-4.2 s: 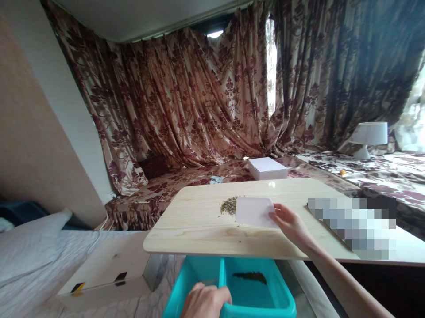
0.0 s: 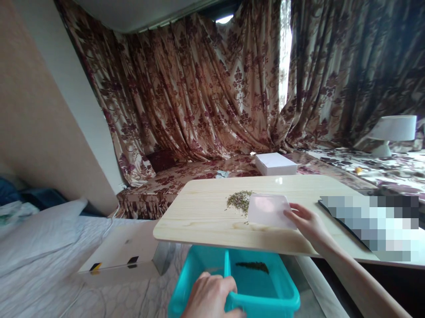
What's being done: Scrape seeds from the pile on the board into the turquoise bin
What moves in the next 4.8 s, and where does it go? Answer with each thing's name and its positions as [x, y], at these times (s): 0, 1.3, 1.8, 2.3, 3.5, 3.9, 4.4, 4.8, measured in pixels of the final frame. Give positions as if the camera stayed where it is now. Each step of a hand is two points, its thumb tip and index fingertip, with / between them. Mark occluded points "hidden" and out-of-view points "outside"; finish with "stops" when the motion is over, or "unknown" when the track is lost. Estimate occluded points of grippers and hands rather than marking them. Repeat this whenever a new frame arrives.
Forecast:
white plastic scraper: [269, 210] [265, 224] [262, 227] [258, 221] [261, 219] [269, 208] [270, 212] [266, 209]
left hand: [238, 317]/[236, 300] [233, 315]/[232, 299] [230, 311]/[230, 297] [231, 311]/[230, 297] [232, 312]/[231, 297] stops
right hand: [283, 209]/[282, 206] [280, 217]/[277, 215] [278, 220]/[275, 217] [275, 215]/[273, 213] [275, 216]/[274, 215] [282, 211]/[284, 208] [283, 212]/[284, 209] [279, 209]/[281, 206]

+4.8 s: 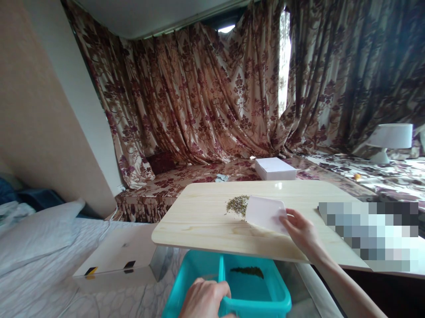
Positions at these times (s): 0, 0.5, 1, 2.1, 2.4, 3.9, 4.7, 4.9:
white plastic scraper: [266, 214] [262, 212] [269, 214] [265, 217] [262, 215] [260, 236] [277, 208] [266, 206]
turquoise two-compartment bin: [228, 285] [228, 285] [229, 285] [229, 284] [228, 284] [225, 286] [248, 288] [243, 290]
left hand: outside/[231, 305] outside/[230, 303] [232, 317]/[232, 303] outside/[231, 305] [231, 317]/[230, 303] [227, 314]/[227, 302] outside/[249, 313] outside/[246, 313]
right hand: [279, 214]/[280, 211] [274, 212]/[275, 209] [281, 213]/[282, 212] [278, 217]/[279, 215] [274, 214]/[275, 213] [277, 233]/[274, 228] [292, 210]/[293, 206] [281, 207]/[281, 204]

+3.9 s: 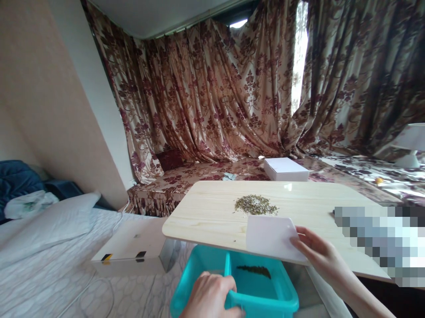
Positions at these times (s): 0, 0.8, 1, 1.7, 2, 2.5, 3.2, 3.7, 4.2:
white plastic scraper: [272, 237] [290, 210] [278, 206] [277, 211] [276, 212] [275, 214] stops
turquoise two-compartment bin: [234, 283] [259, 288] [254, 289] [250, 290] [249, 290] [248, 290] [243, 283] stops
left hand: [237, 310]/[236, 299] [263, 317]/[259, 312] outside/[256, 312] [252, 317]/[249, 309] [252, 316]/[249, 308] [250, 317]/[248, 307] [246, 313]/[245, 303] stops
right hand: [290, 234]/[286, 229] [307, 212]/[307, 209] [295, 208]/[294, 206] [292, 212]/[291, 209] [291, 212]/[290, 209] [291, 214]/[289, 211] [289, 214]/[288, 211] stops

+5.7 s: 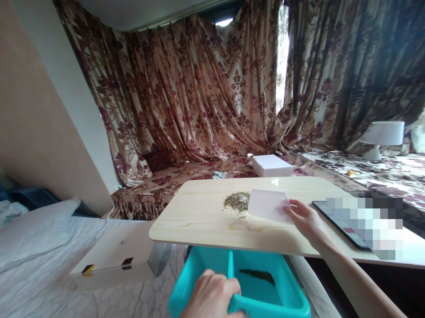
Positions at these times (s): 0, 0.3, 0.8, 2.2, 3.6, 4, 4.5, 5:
white plastic scraper: [269, 205] [264, 206] [261, 207] [259, 209] [261, 214] [260, 214] [269, 225] [260, 225]
turquoise two-compartment bin: [238, 284] [237, 284] [236, 284] [233, 284] [230, 281] stops
left hand: [242, 317]/[239, 303] [239, 315]/[237, 303] [237, 314]/[237, 303] [234, 312]/[233, 302] [231, 310]/[230, 299] stops
right hand: [284, 205]/[283, 203] [278, 206]/[277, 204] [274, 205]/[274, 203] [274, 208]/[273, 206] [275, 211]/[275, 210] [274, 211]/[274, 211] [287, 223]/[286, 220] [275, 221]/[274, 218]

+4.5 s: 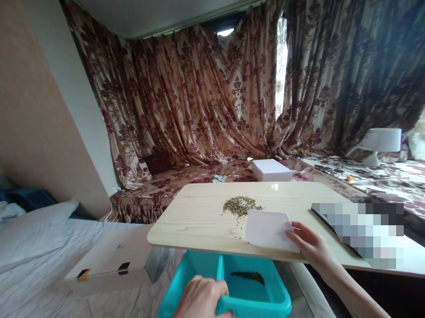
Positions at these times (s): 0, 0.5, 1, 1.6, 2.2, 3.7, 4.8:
white plastic scraper: [268, 230] [259, 229] [259, 231] [263, 216] [258, 211] [253, 212] [259, 221]
right hand: [286, 228]/[285, 225] [274, 225]/[273, 223] [275, 225]/[274, 222] [278, 216]/[278, 214] [273, 212]/[272, 208] [267, 211]/[266, 208] [273, 220]/[274, 217]

